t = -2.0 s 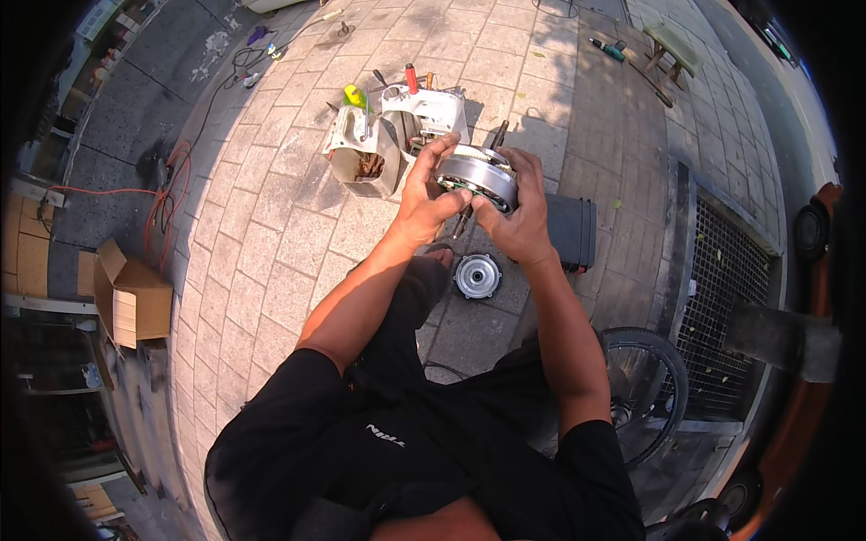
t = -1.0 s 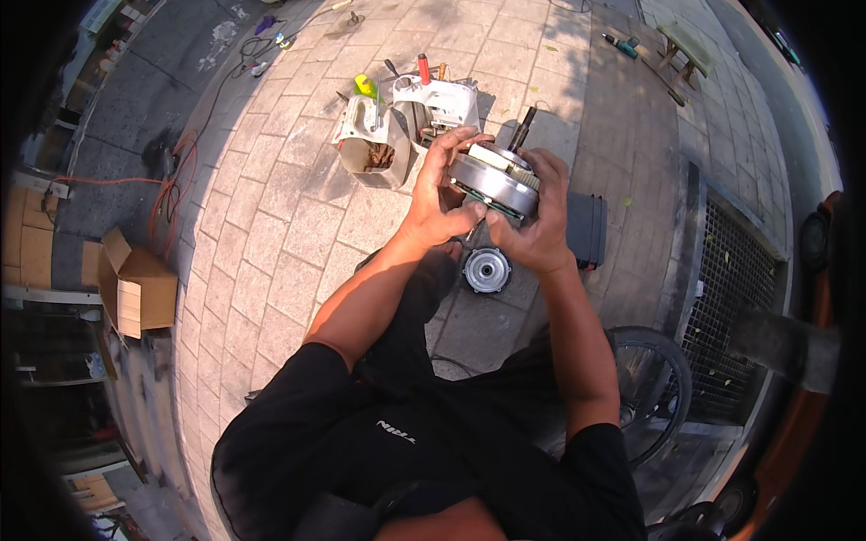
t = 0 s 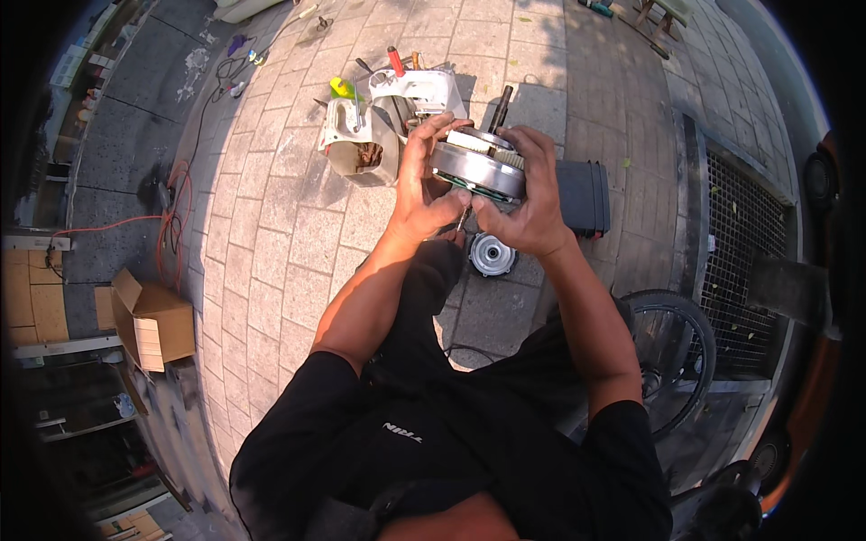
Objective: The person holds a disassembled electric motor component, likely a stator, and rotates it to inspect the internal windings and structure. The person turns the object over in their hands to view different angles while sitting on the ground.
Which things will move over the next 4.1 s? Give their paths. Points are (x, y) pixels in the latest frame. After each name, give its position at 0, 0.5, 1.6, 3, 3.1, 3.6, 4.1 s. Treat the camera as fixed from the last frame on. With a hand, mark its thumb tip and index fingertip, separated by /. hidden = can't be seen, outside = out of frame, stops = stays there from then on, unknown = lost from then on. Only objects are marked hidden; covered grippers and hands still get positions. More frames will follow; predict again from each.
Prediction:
left hand: (467, 198)/(446, 113) (468, 194)/(446, 112) (449, 174)/(448, 114) (455, 180)/(451, 115) (457, 180)/(452, 115) (464, 183)/(455, 116) (470, 182)/(459, 117)

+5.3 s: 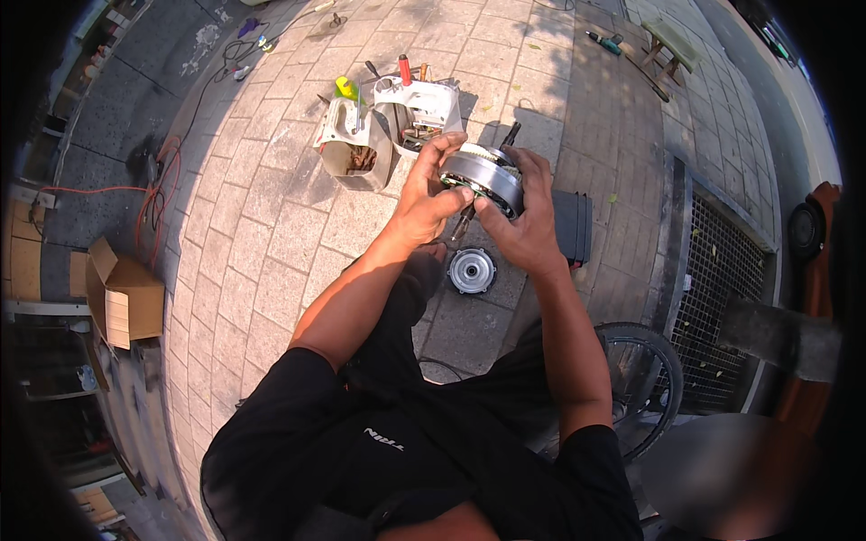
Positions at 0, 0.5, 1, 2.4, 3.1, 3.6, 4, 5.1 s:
silver hub motor core with axle: (483, 180) (481, 178) (488, 177) (519, 196) (486, 145) (489, 153) (492, 155) (523, 157)
left hand: (466, 195)/(462, 137) (458, 189)/(460, 134) (451, 156)/(462, 139) (488, 147)/(550, 174) (441, 133)/(498, 115) (432, 137)/(468, 122) (430, 137)/(473, 126) (472, 132)/(533, 123)
right hand: (478, 204)/(511, 151) (477, 205)/(509, 150) (493, 187)/(513, 153) (562, 204)/(588, 151) (459, 204)/(522, 154) (470, 204)/(527, 159) (487, 208)/(530, 166) (495, 206)/(552, 177)

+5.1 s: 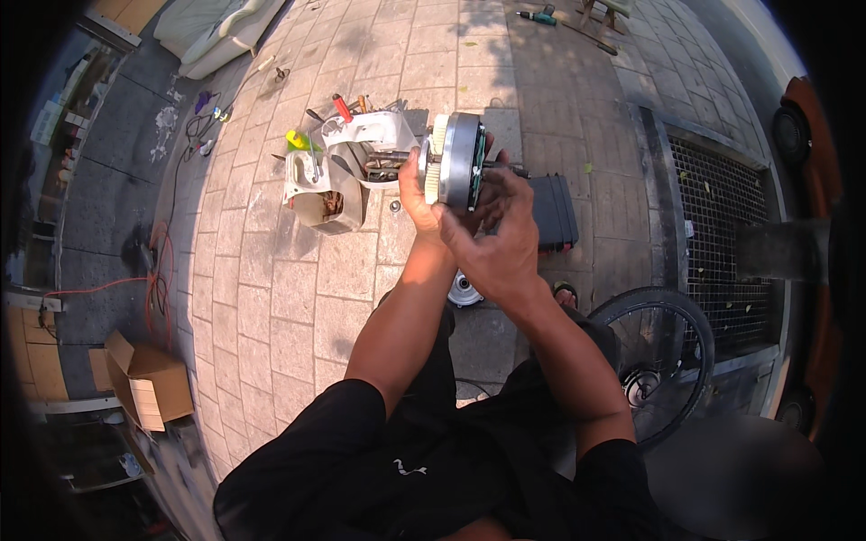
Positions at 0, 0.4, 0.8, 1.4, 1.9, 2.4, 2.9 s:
left hand: (402, 153)/(460, 123) (401, 153)/(461, 124) (386, 152)/(445, 118) (397, 153)/(429, 127) (393, 155)/(429, 124) (386, 156)/(427, 120) (401, 157)/(427, 134)
right hand: (440, 219)/(490, 172) (440, 219)/(487, 176) (471, 202)/(479, 187) (476, 200)/(476, 197) (478, 202)/(476, 200) stops

